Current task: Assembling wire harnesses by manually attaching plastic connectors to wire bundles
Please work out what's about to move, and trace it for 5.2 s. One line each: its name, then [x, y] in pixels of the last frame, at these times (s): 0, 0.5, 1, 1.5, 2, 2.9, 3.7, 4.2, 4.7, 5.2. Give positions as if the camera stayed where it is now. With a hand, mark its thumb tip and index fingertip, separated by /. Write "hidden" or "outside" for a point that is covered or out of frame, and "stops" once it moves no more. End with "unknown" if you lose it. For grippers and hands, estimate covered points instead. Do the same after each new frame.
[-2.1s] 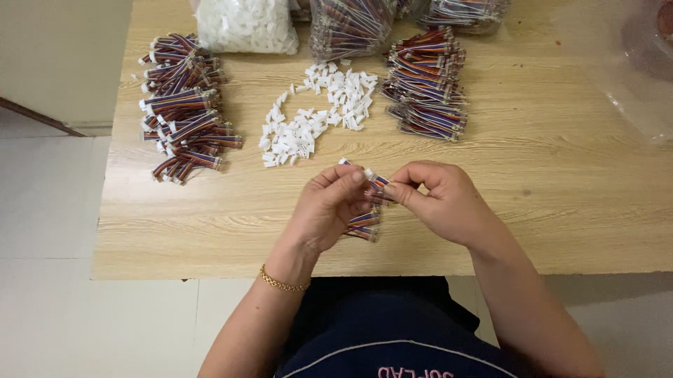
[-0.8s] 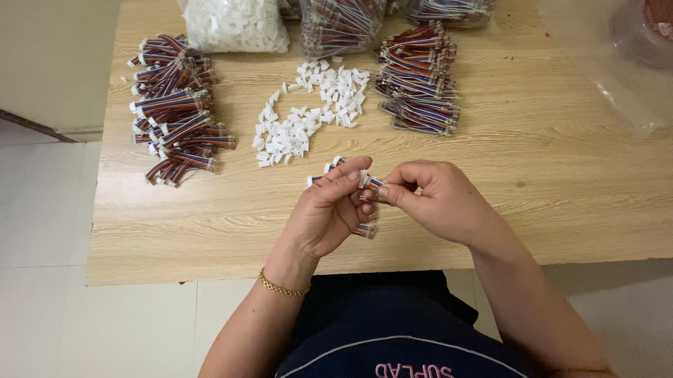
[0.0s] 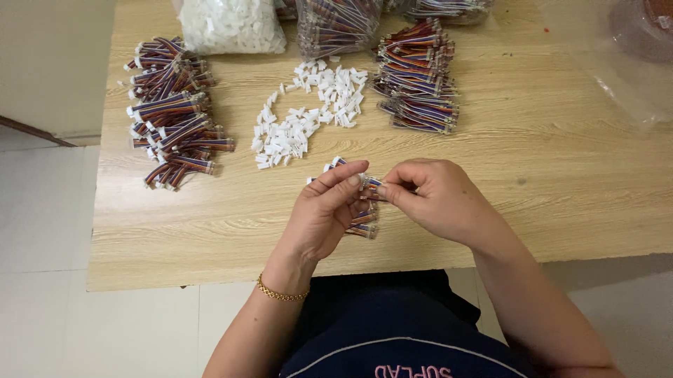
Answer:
small white plastic connector: [362, 182] [360, 183] [359, 184] [361, 183] [360, 183] [358, 183] [365, 185] [365, 186] [368, 186] [369, 193]
left hand: [358, 181]/[365, 165] [355, 182]/[363, 167] [356, 183]/[364, 168] [357, 184]/[364, 168] [358, 187]/[363, 170] [354, 188]/[358, 172] [359, 189]/[365, 174] [362, 191]/[365, 175] [366, 190]/[369, 176] [366, 198]/[368, 183]

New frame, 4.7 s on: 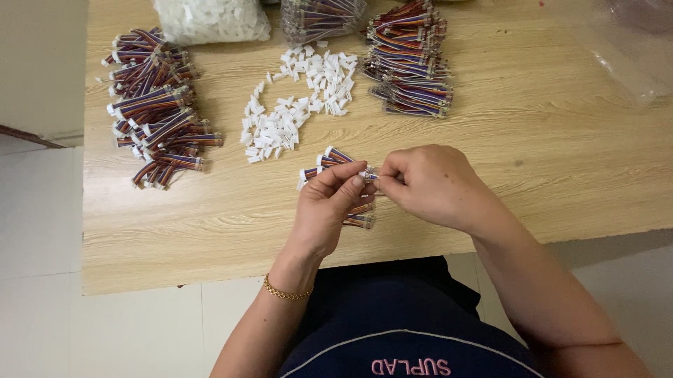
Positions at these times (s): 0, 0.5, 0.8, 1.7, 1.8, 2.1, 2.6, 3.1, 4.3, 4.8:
multicolored ribbon wire bundle: [373, 176] [374, 187] [369, 196] [382, 194] [391, 195] [391, 194] [379, 192] [380, 194] [372, 186] [375, 185]
small white plastic connector: [363, 175] [363, 183] [359, 190] [368, 187] [365, 184] [368, 189] [369, 197] [370, 196] [360, 192] [363, 193]
left hand: [360, 180]/[363, 165] [360, 188]/[362, 172] [356, 196]/[359, 179] [364, 190]/[366, 175] [361, 186]/[362, 170] [362, 188]/[366, 176] [363, 189]/[370, 184] [370, 191]/[371, 191] [358, 179]/[365, 181] [357, 178]/[367, 184]
right hand: [383, 178]/[392, 187] [382, 189]/[391, 195] [380, 198]/[387, 205] [393, 195]/[393, 203] [399, 194]/[398, 200] [398, 194]/[396, 200] [386, 193]/[385, 197] [386, 197]/[385, 203] [378, 188]/[379, 195] [382, 187]/[383, 194]

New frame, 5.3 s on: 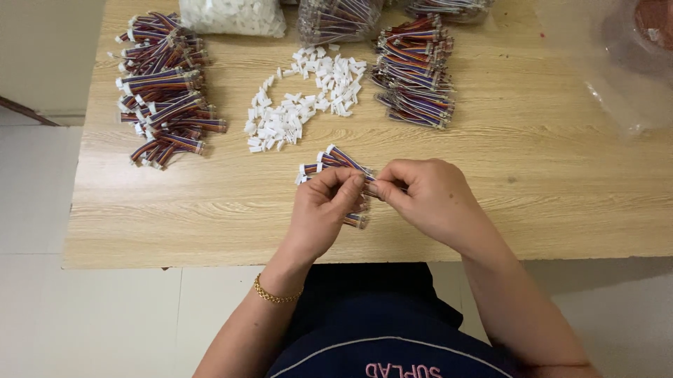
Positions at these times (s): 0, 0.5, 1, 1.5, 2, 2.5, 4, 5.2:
small white plastic connector: [364, 187] [366, 184] [368, 181] [364, 172] [362, 171] [367, 175] [365, 178] [366, 173]
left hand: [362, 179]/[366, 179] [362, 177]/[365, 181] [366, 164]/[373, 172] [357, 172]/[365, 159] [355, 172]/[362, 157] [358, 175]/[364, 161] stops

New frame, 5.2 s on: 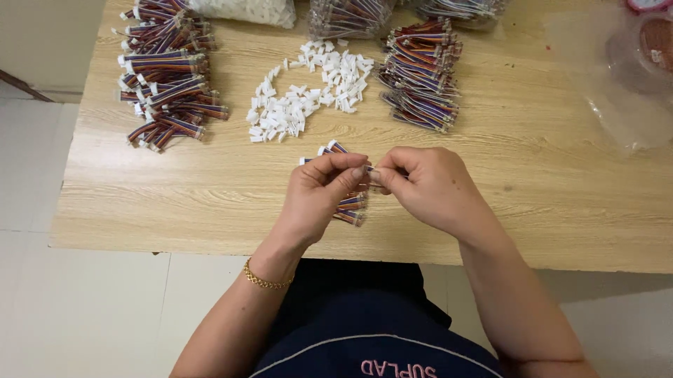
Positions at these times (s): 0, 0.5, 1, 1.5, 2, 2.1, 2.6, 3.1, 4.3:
multicolored ribbon wire bundle: [375, 174] [374, 173] [374, 173] [376, 171] [376, 172] [375, 172] [375, 172] [374, 170] [379, 134]
small white plastic connector: [366, 170] [363, 169] [362, 170] [364, 167] [364, 169] [365, 169] [365, 170] [363, 168] [348, 115]
left hand: [362, 174]/[364, 163] [360, 176]/[362, 164] [361, 174]/[363, 163] [363, 173]/[365, 162] [365, 174]/[367, 163] [368, 175]/[369, 164] [365, 177]/[368, 167] [363, 175]/[366, 165] [376, 151]/[377, 145]
right hand: [381, 171]/[380, 182] [379, 168]/[384, 179] [380, 168]/[386, 179] [382, 169]/[391, 181] [381, 171]/[388, 179] [379, 170]/[386, 177] [382, 171]/[387, 179] [379, 169]/[386, 178] [395, 147]/[394, 154]

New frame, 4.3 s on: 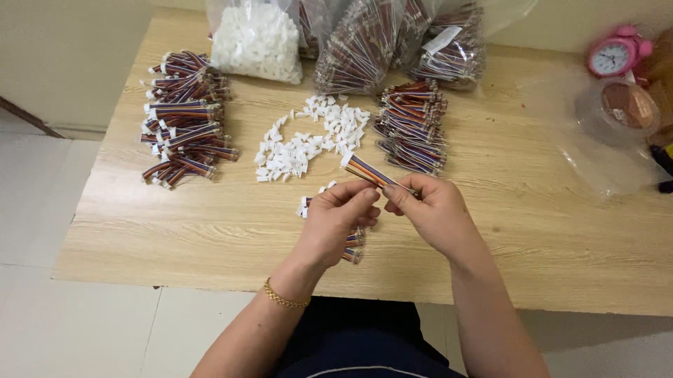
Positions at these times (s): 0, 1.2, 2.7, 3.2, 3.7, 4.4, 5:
multicolored ribbon wire bundle: [373, 176] [382, 185] [370, 198] [370, 198] [371, 197] [368, 199] [350, 200]
small white plastic connector: [346, 160] [362, 175] [353, 197] [353, 197] [355, 195] [355, 200] [341, 195]
left hand: [371, 191]/[372, 186] [360, 191]/[361, 194] [350, 194]/[354, 189] [351, 193]/[354, 190] [352, 193]/[355, 189] [355, 195]/[356, 191] [343, 197]/[342, 191]
right hand: [387, 188]/[387, 194] [376, 192]/[376, 195] [375, 205]/[379, 211] [375, 204]/[377, 211] [376, 200]/[381, 210] [374, 202]/[378, 211] [356, 206]/[358, 210]

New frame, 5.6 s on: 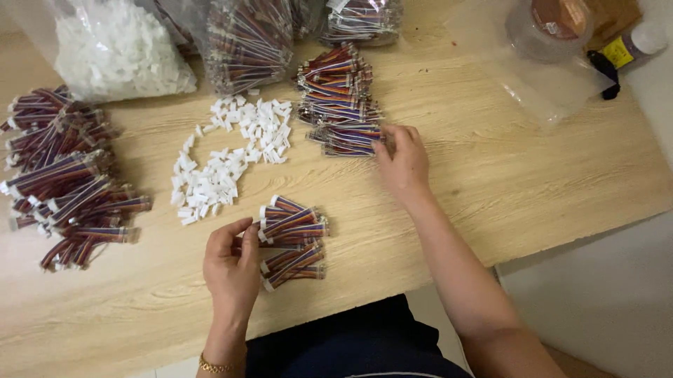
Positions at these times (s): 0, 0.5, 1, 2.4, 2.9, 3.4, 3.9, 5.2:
multicolored ribbon wire bundle: hidden hidden hidden [335, 94] [329, 199] [313, 228] [320, 243] [327, 237]
left hand: [251, 228]/[249, 221] [259, 226]/[260, 218] [260, 227]/[261, 219] [252, 229]/[252, 218] [315, 206]/[312, 197] [313, 246]/[319, 238] [314, 252]/[322, 243] [306, 253]/[311, 255]
right hand: [376, 144]/[382, 128] [374, 134]/[377, 133] [369, 128]/[374, 115] [357, 98]/[355, 92] [337, 173]/[334, 166] [317, 208]/[315, 194] [321, 226]/[319, 208] [338, 221]/[330, 201]

